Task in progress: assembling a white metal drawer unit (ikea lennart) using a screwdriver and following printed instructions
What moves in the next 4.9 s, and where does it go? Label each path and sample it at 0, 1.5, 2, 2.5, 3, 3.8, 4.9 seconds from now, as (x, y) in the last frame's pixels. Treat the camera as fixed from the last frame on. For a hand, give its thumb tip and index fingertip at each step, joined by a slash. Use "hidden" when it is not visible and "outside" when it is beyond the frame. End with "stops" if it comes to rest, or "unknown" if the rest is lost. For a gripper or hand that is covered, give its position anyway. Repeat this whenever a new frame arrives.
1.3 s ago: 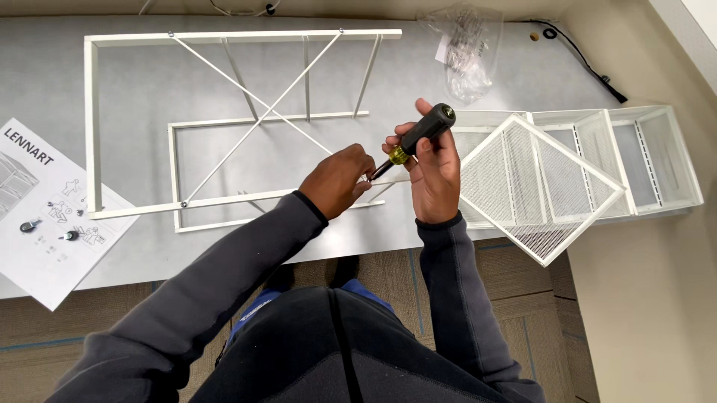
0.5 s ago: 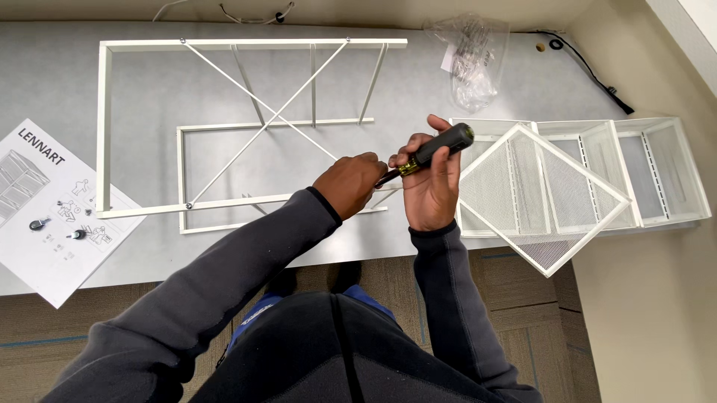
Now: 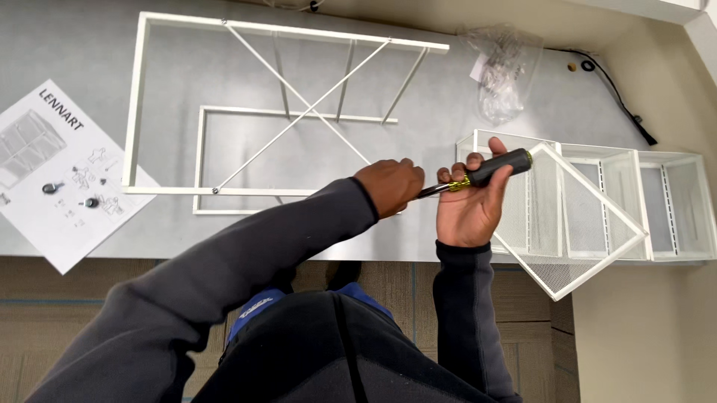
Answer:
black and yellow screwdriver: (482, 176) (378, 195) (361, 210) (314, 187) (221, 162) (195, 153) (244, 164)
left hand: (402, 196)/(407, 189) (119, 225)/(127, 223) (111, 201)/(111, 199) (127, 169)/(126, 158) (125, 143)/(129, 140) (117, 142)/(137, 122) (194, 171)/(193, 145)
right hand: (509, 172)/(495, 145) (379, 176)/(387, 174) (360, 191)/(370, 191) (307, 177)/(314, 170) (196, 159)/(216, 152) (205, 172)/(227, 154) (222, 190)/(233, 179)

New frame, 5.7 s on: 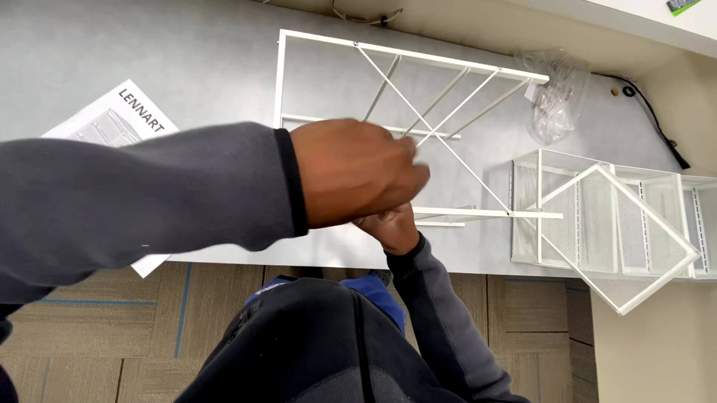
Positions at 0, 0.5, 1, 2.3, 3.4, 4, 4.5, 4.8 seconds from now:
black and yellow screwdriver: hidden hidden hidden (372, 176) (387, 166) (383, 165) (388, 157) (382, 166)
left hand: (387, 194)/(381, 192) (372, 192)/(391, 182) (375, 180)/(390, 176) (341, 171)/(351, 173) (363, 214)/(352, 210) stops
right hand: (348, 214)/(355, 206) (348, 208)/(355, 196) (353, 201)/(358, 184) (359, 195)/(368, 164) (396, 174)/(373, 157) (402, 181)/(376, 147) (408, 171)/(372, 152) (409, 171)/(364, 163)

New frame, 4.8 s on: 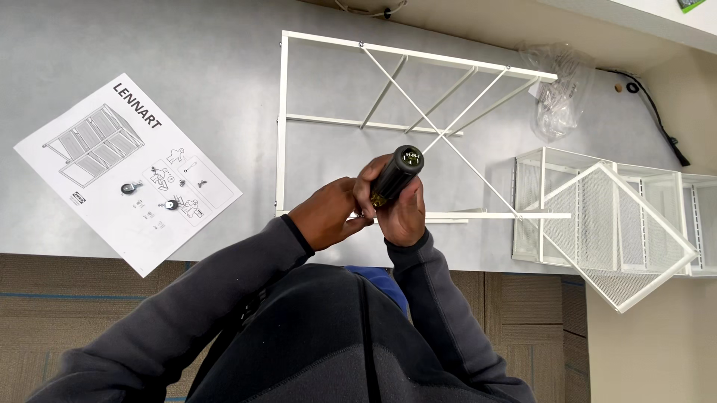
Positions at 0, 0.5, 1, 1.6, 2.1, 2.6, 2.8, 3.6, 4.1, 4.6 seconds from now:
black and yellow screwdriver: (393, 177) (394, 177) (385, 175) (397, 177) (403, 177) (448, 175) (431, 190) (468, 206) (568, 158) (603, 52)
left hand: (373, 219)/(361, 216) (377, 217)/(365, 216) (376, 216)/(363, 215) (375, 219)/(360, 218) (377, 223)/(363, 222) (307, 177)/(290, 172) (225, 162)/(209, 170) (220, 133)/(206, 128) (377, 141)/(375, 128) (430, 197)/(430, 163)
right hand: (422, 184)/(374, 172) (393, 200)/(382, 166) (403, 184)/(376, 167) (408, 201)/(387, 164) (413, 186)/(387, 174) (479, 176)/(448, 158) (461, 185)/(433, 173) (489, 202)/(471, 185) (588, 151)/(568, 135) (613, 41)/(612, 31)

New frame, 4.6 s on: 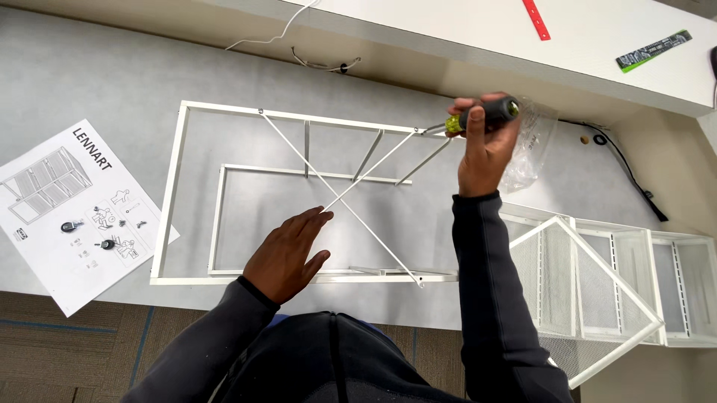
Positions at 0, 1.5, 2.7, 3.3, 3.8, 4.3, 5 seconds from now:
black and yellow screwdriver: (476, 118) (467, 100) (439, 97) (458, 88) (445, 89) (438, 84) (457, 84)
left hand: (326, 252)/(330, 216) (349, 220)/(341, 212) (455, 78)/(460, 55) (446, 71)/(491, 68) (465, 56)/(469, 45) (497, 11)/(460, 12) (408, 130)/(405, 129)
right hand: (480, 108)/(485, 98) (466, 88)/(469, 77) (424, 98)/(444, 71) (429, 89)/(434, 95) (420, 90)/(437, 77) (416, 93)/(431, 73) (445, 76)/(459, 68)

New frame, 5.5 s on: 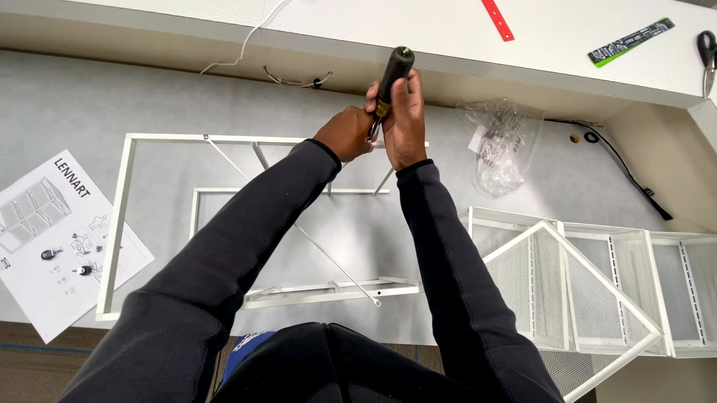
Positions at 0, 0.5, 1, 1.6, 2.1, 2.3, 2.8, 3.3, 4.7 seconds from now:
black and yellow screwdriver: (390, 87) (380, 96) (377, 90) (392, 90) (388, 89) (387, 87) (382, 89) (368, 79) (233, 218)
white metal cross brace: (289, 218) (290, 220) (290, 217) (293, 220) (299, 220) (301, 219) (300, 219) (298, 214) (249, 222)
left hand: (367, 146)/(369, 139) (369, 145)/(367, 136) (373, 146)/(373, 136) (379, 144)/(369, 133) (380, 139)/(378, 127) (379, 138)/(381, 123) (383, 133)/(378, 125) (380, 126)/(376, 122) (100, 264)/(92, 260)
right hand: (400, 81)/(390, 75) (398, 86)/(390, 74) (369, 84)/(382, 76) (410, 82)/(396, 75) (390, 85)/(394, 73) (371, 90)/(395, 79) (396, 86)/(381, 73) (356, 82)/(368, 70) (236, 199)/(228, 197)

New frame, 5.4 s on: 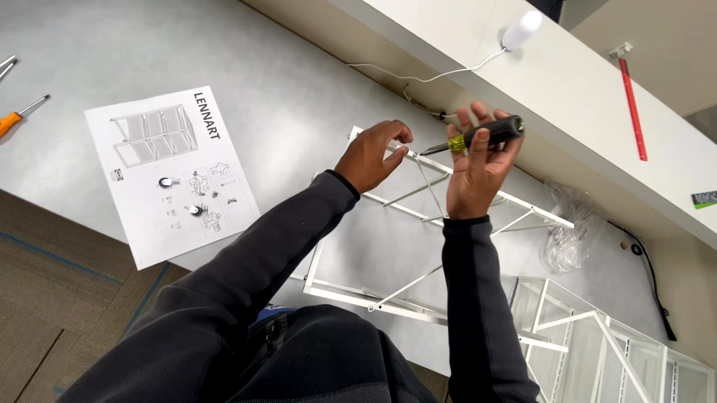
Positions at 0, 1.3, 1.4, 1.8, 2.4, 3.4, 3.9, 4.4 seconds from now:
black and yellow screwdriver: (479, 135) (450, 127) (447, 129) (461, 130) (452, 126) (449, 122) (454, 122) (460, 122)
left hand: (405, 149)/(409, 139) (489, 129)/(478, 97) (502, 115)/(480, 89) (478, 126)/(480, 114) (494, 124)/(475, 98) (507, 104)/(505, 79) (446, 121)/(489, 111) (410, 112)/(420, 116)
right hand: (484, 130)/(500, 116) (450, 132)/(454, 107) (434, 130)/(457, 100) (443, 128)/(452, 123) (431, 131)/(432, 121) (431, 120)/(443, 113) (434, 112)/(458, 84) (449, 112)/(469, 110)

